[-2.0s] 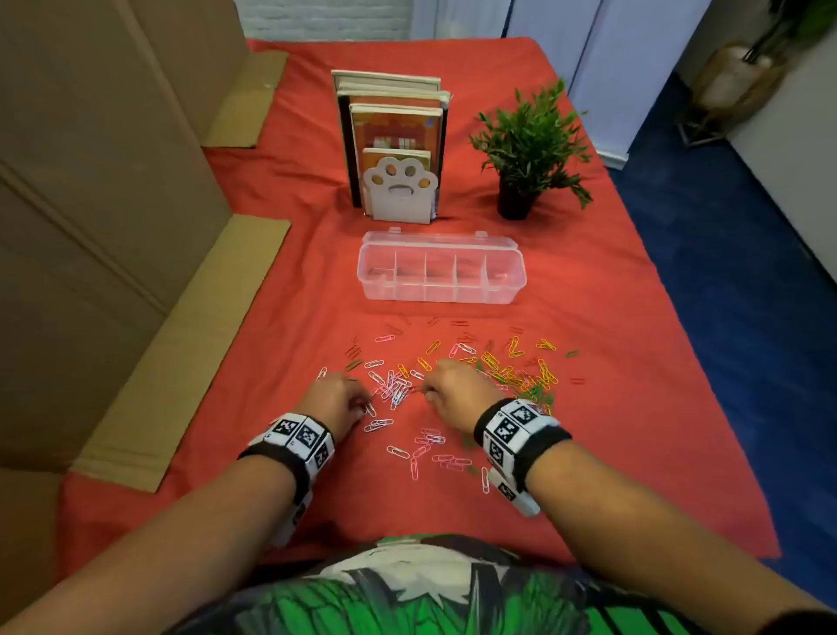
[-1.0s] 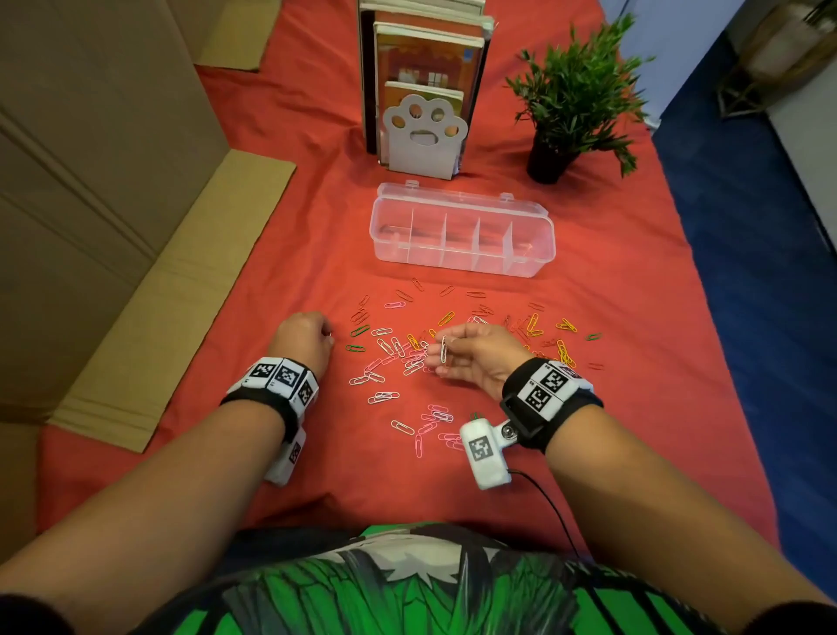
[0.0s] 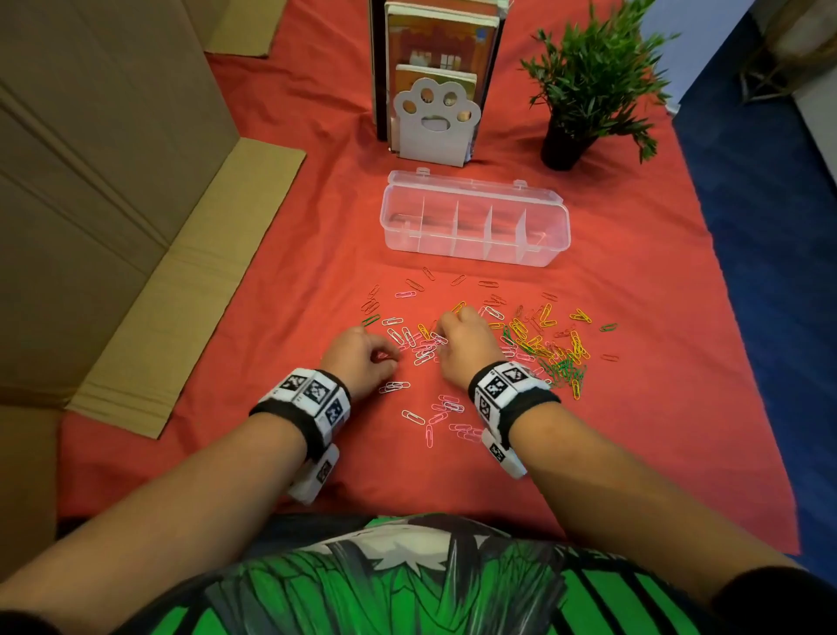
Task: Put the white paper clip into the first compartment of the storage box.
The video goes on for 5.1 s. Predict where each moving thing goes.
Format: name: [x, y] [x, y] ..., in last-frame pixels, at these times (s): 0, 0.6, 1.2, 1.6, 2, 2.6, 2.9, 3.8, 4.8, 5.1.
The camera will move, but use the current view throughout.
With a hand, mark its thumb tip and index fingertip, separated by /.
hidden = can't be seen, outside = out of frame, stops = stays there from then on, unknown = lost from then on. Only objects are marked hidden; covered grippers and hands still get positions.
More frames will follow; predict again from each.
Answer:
bunch of white paper clips: hidden [363, 356] [365, 353] [366, 351] [368, 350] hidden hidden hidden hidden [399, 359]
bunch of white paper clips: [461, 328] [461, 329] hidden hidden hidden [472, 335] [504, 337] [527, 329] [491, 330] [493, 337]
left hand: [395, 365]/[399, 359] [358, 342]/[373, 337] [370, 381]/[368, 377] [372, 379]/[369, 369] [368, 345]/[375, 348] [401, 328]/[399, 312] [396, 327]/[385, 326] [410, 298]/[421, 317] [401, 332]/[415, 329] [406, 340]/[411, 352]
right hand: [446, 345]/[443, 334] [461, 337]/[453, 324] [440, 362]/[429, 347] [441, 355]/[453, 340] [463, 342]/[459, 336] [474, 328]/[470, 334] [499, 322]/[489, 316] [515, 314]/[510, 305] [494, 337]/[483, 320] [473, 372]/[473, 374]

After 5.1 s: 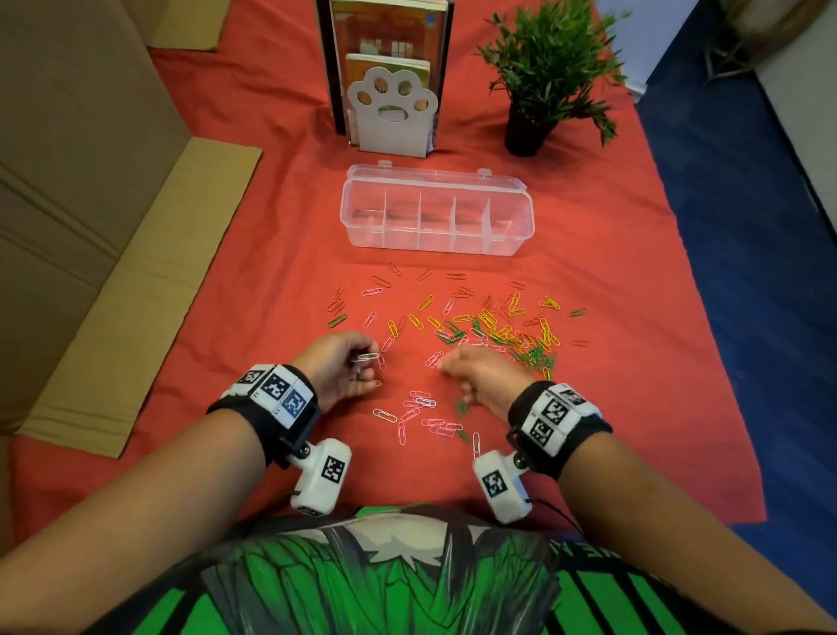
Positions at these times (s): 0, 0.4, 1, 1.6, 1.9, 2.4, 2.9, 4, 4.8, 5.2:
bunch of white paper clips: [365, 359] [370, 359] [378, 359] [368, 366] [363, 370] [354, 376] [323, 349] hidden [302, 304] [352, 203]
bunch of white paper clips: [460, 329] [464, 339] [470, 354] [473, 349] [476, 357] [483, 370] [490, 384] [471, 381] [453, 345] [446, 328]
left hand: [371, 339]/[376, 350] [372, 382]/[366, 378] [378, 361]/[383, 360] [395, 363]/[386, 367] [383, 424]/[380, 410] [373, 388]/[369, 389] [337, 362]/[341, 345] [308, 346]/[289, 351] [308, 281]/[320, 279] [360, 178]/[360, 177]
right hand: [442, 366]/[441, 369] [435, 404]/[428, 381] [464, 356]/[449, 343] [480, 354]/[471, 358] [459, 371]/[468, 355] [461, 366]/[449, 348] [481, 369]/[469, 365] [460, 368]/[458, 379] [371, 381]/[361, 368] [443, 335]/[432, 331]

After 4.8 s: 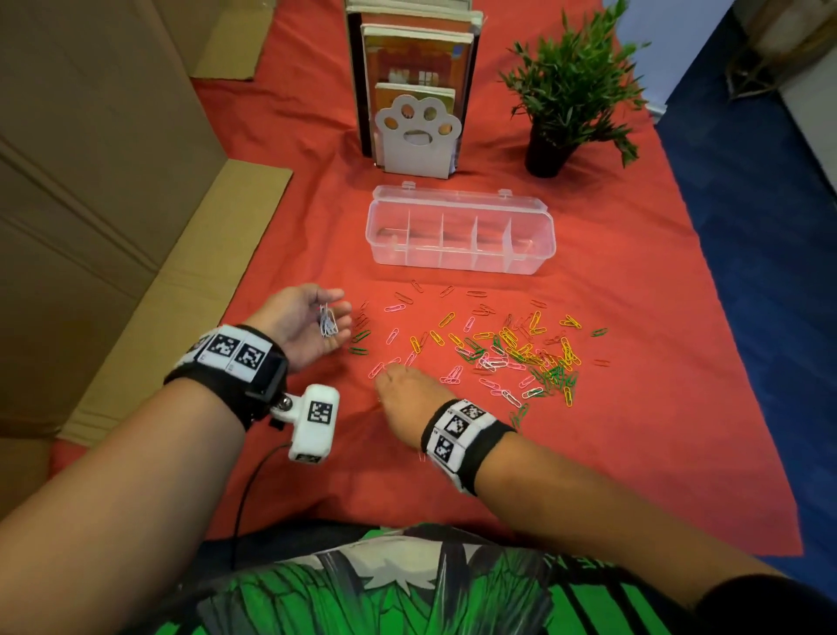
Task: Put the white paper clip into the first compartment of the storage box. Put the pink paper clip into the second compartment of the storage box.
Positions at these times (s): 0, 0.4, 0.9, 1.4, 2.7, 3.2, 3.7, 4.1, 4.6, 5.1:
bunch of white paper clips: [327, 319] [377, 223] [390, 243] stops
bunch of white paper clips: [475, 363] [468, 346] [448, 250] hidden hidden hidden hidden hidden hidden hidden
few white paper clips: hidden hidden hidden hidden [473, 369] [477, 370] [471, 346] [466, 325] hidden hidden
few white paper clips: hidden hidden hidden hidden hidden [530, 375] [555, 348] [534, 329] hidden hidden
left hand: [335, 298]/[347, 296] [388, 200]/[388, 200] [355, 254]/[360, 240] [372, 337]/[379, 322] [461, 355]/[468, 352] [470, 371]/[467, 364] [471, 347]/[467, 347] [459, 330]/[466, 326] [390, 216]/[385, 213] [349, 334]/[359, 329]
right hand: [393, 397]/[382, 384] [464, 353]/[454, 349] [452, 256]/[430, 243] [454, 238]/[435, 216] [561, 385]/[549, 385] [527, 380]/[529, 380] [546, 336]/[534, 326] [529, 318]/[520, 309] [499, 270]/[477, 260] [410, 223]/[386, 197]

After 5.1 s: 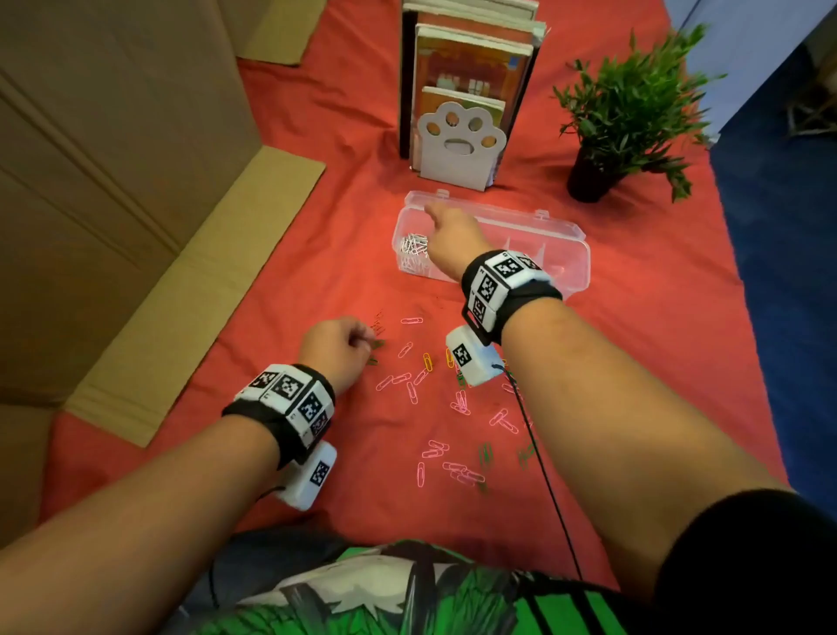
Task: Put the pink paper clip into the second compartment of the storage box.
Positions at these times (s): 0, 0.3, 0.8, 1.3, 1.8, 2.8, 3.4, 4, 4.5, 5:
bunch of pink paper clips: hidden hidden hidden hidden [408, 361] hidden [418, 357] [418, 337] [417, 322] [410, 338]
bunch of pink paper clips: hidden hidden hidden [477, 384] hidden hidden hidden [517, 346] hidden hidden
left hand: [362, 345]/[373, 340] [389, 383]/[393, 365] [384, 374]/[391, 373] [402, 373]/[395, 368] [410, 375]/[420, 378] [413, 386]/[403, 381] [411, 349]/[421, 347] [402, 315]/[425, 308] [414, 323]/[406, 319] [416, 331]/[420, 332]
right hand: [441, 238]/[419, 207] [438, 316]/[423, 317] [442, 392]/[432, 383] [481, 394]/[472, 400] [473, 402]/[464, 386] [477, 374]/[492, 372] [483, 365]/[478, 354] [511, 339]/[506, 325] [499, 351]/[490, 336] [504, 351]/[505, 348]

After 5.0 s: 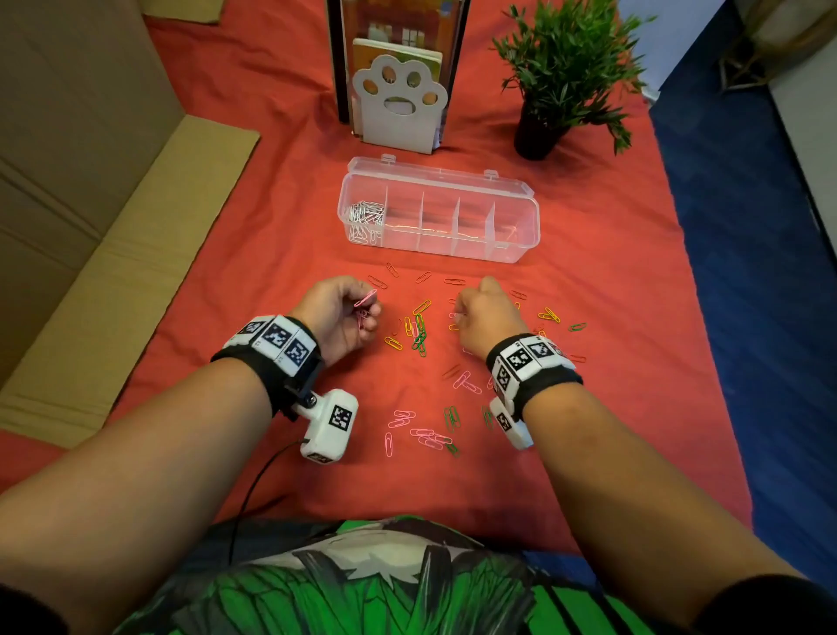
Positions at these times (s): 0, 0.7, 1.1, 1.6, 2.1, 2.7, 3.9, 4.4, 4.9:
bunch of pink paper clips: [364, 308] hidden hidden [401, 379] [397, 378] [392, 376] [397, 350] hidden hidden
bunch of pink paper clips: hidden [469, 360] hidden hidden hidden hidden [503, 351] hidden hidden
left hand: [369, 300]/[373, 300] [402, 434]/[412, 412] [403, 436]/[403, 417] [401, 385]/[400, 384] [425, 390]/[406, 399] [405, 379]/[406, 381] [398, 342]/[424, 342] [379, 323]/[371, 313] [363, 326]/[366, 323]
right hand: [462, 314]/[463, 311] [460, 342]/[447, 338] [429, 437]/[434, 428] [453, 396]/[456, 400] [442, 435]/[440, 427] [478, 389]/[476, 383] [501, 344]/[494, 330] [420, 342]/[414, 347] [443, 325]/[442, 325]

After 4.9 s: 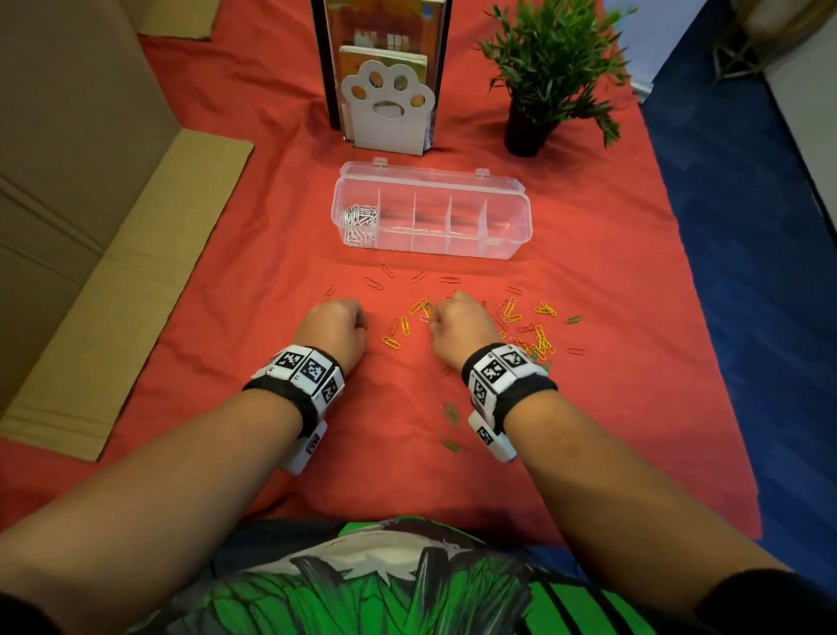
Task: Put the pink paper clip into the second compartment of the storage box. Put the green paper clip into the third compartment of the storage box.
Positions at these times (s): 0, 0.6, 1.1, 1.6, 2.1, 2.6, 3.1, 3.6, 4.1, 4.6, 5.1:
bunch of pink paper clips: hidden [455, 313] [484, 315] [470, 268] hidden hidden hidden hidden hidden hidden hidden
few pink paper clips: hidden hidden hidden hidden hidden [470, 344] [469, 352] [450, 326] [439, 321] [427, 316] [415, 312]
few pink paper clips: hidden hidden hidden hidden [490, 372] [490, 372] [521, 361] [553, 349] [538, 338] [523, 327] [509, 316]
left hand: [359, 326]/[363, 324] [359, 318]/[352, 325] [386, 208]/[399, 203] [367, 197]/[364, 188] [343, 301]/[346, 290] [439, 335]/[449, 328] [465, 351]/[460, 343] [446, 333]/[454, 325] [457, 325]/[458, 324] [437, 327]/[440, 333] [409, 315]/[424, 310]
right hand: [439, 322]/[438, 323] [447, 302]/[446, 302] [479, 304]/[461, 289] [473, 267]/[458, 250] [421, 196]/[412, 179] [510, 343]/[499, 348] [494, 390]/[492, 377] [550, 341]/[544, 333] [526, 357]/[504, 356] [523, 345]/[522, 342] [512, 327]/[508, 313]

